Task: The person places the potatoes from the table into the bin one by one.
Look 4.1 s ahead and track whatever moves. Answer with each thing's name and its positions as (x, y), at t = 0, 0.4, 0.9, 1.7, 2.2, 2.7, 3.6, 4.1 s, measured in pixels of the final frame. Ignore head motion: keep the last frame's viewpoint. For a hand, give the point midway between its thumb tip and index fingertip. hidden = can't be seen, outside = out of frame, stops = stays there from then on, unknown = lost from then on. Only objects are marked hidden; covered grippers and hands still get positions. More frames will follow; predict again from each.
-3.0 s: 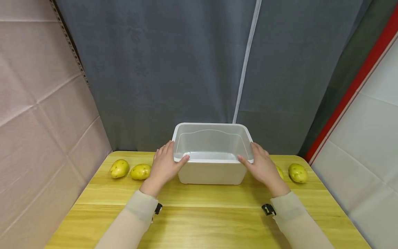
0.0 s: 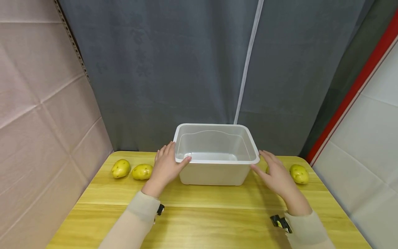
right hand: (257, 159) (260, 161) (264, 166) (275, 168) (282, 168) (288, 167) (297, 166) (300, 166)

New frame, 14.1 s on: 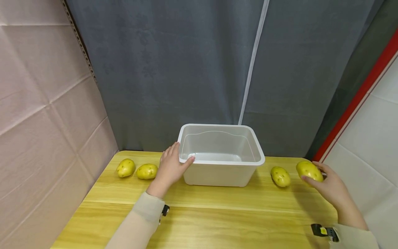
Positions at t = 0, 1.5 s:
yellow potato: (310, 172) (305, 163)
right hand: (310, 170) (305, 160)

